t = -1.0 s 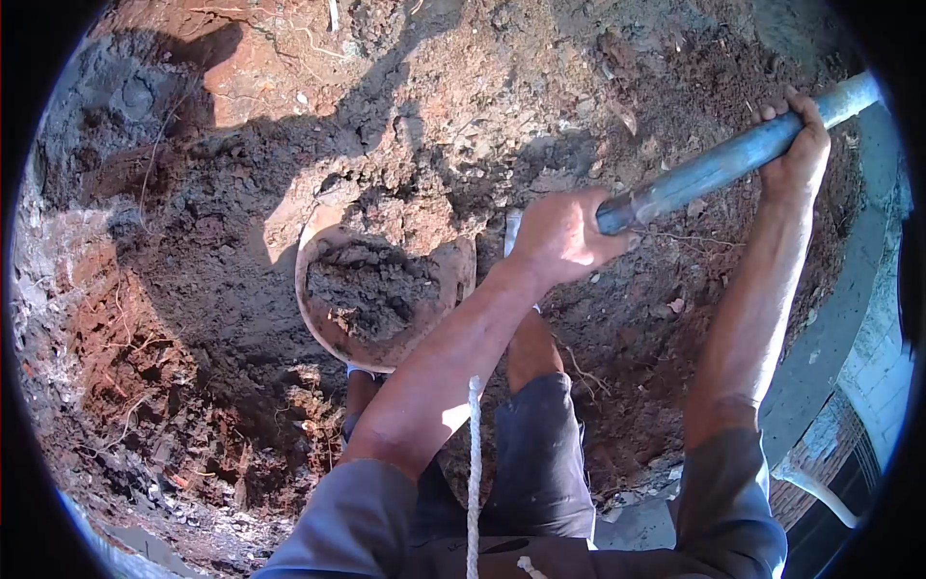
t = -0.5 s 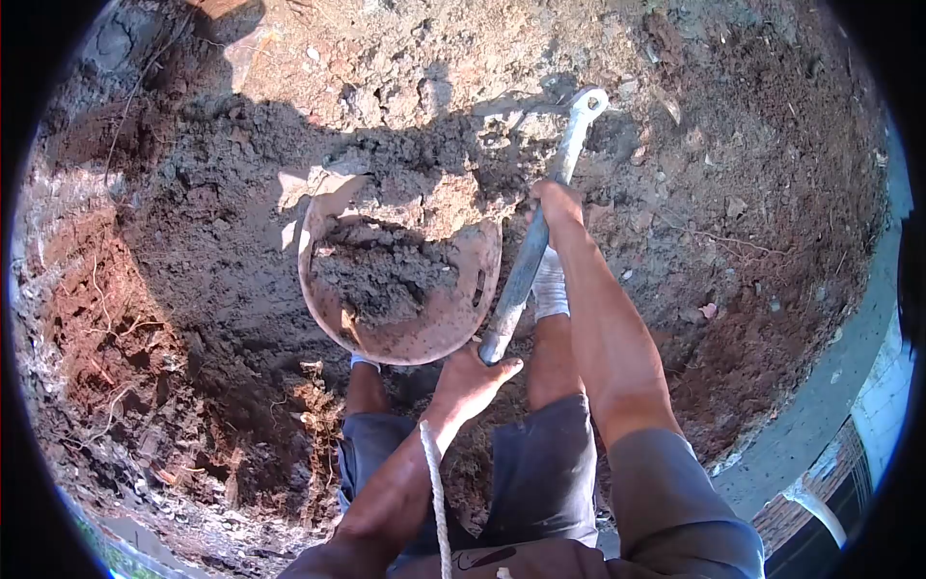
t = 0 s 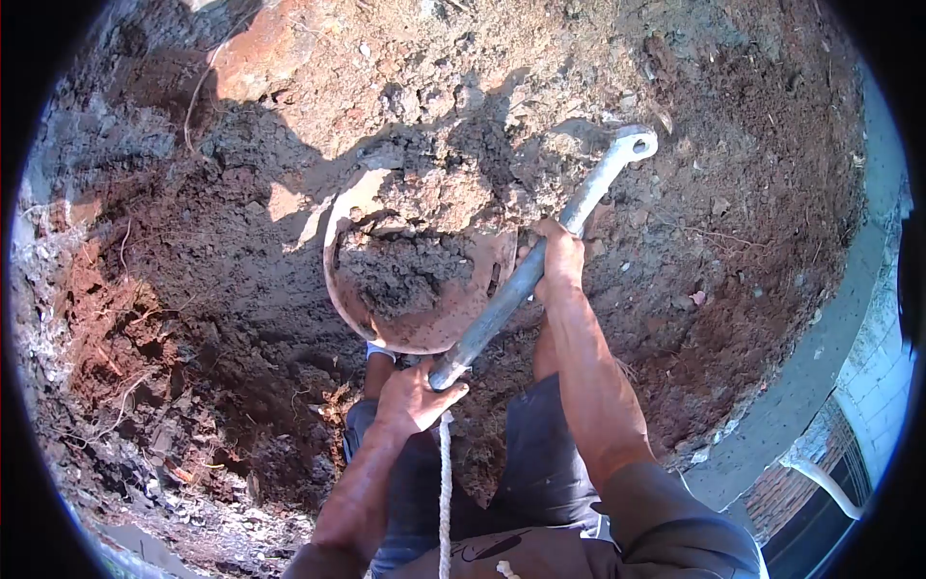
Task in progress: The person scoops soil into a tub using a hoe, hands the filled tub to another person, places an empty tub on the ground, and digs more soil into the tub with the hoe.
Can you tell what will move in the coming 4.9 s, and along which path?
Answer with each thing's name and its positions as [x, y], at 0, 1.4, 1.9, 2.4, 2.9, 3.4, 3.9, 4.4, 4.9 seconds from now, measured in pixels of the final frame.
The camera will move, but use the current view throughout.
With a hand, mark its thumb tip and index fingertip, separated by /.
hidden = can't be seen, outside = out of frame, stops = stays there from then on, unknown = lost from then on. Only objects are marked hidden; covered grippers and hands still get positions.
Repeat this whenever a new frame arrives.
metal-handled hoe: [551, 243] [541, 188] [446, 296] [588, 264] [623, 148] [554, 212] [428, 357] [762, 195] [597, 143]
left hand: [464, 390]/[442, 373] [509, 321]/[484, 295] [396, 461]/[375, 448] [457, 418]/[434, 394] [579, 242]/[563, 232] [536, 337]/[507, 330] [361, 479]/[344, 468] [631, 301]/[609, 268] [534, 239]/[508, 229]
right hand: [536, 225]/[533, 230] [530, 161]/[529, 163] [414, 312]/[418, 314] [568, 261]/[568, 262] [626, 122]/[626, 127] [546, 183]/[545, 189] [390, 383]/[400, 381] [760, 166]/[756, 164] [593, 122]/[594, 127]

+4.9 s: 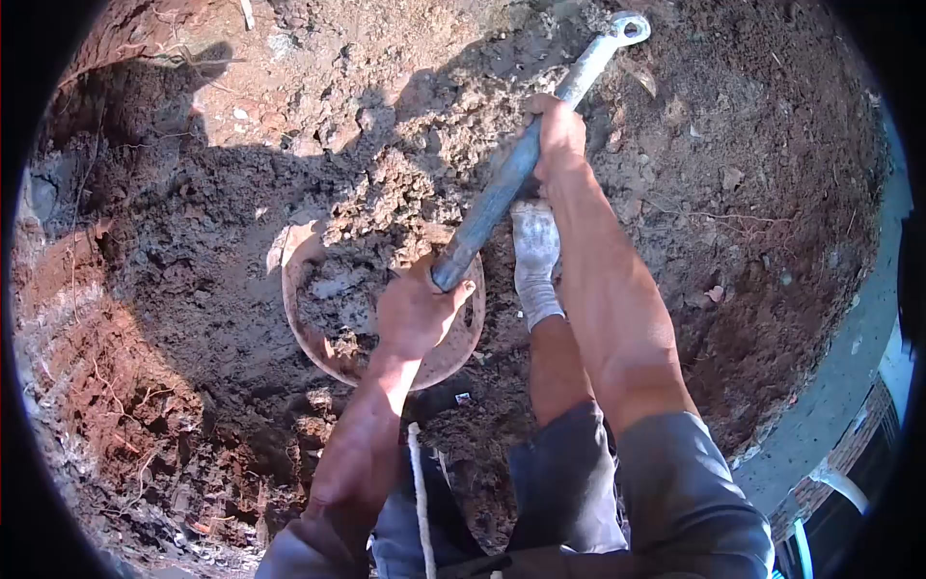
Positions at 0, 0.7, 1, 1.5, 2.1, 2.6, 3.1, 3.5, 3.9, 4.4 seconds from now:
metal-handled hoe: [535, 140] [386, 390] [450, 350] [465, 407] hidden [358, 284] [395, 421] [782, 265] [444, 115] [413, 382]
left hand: [467, 288]/[438, 277] [355, 494]/[347, 481] [367, 452]/[355, 439] [367, 451]/[359, 446] [590, 297]/[571, 238] [356, 417]/[336, 403] [368, 532]/[350, 521] [510, 400]/[487, 372] [387, 288]/[362, 282] [339, 477]/[326, 470]
right hand: [529, 110]/[531, 116] [347, 411]/[357, 406] [384, 384]/[395, 371] [390, 446]/[399, 437] unknown

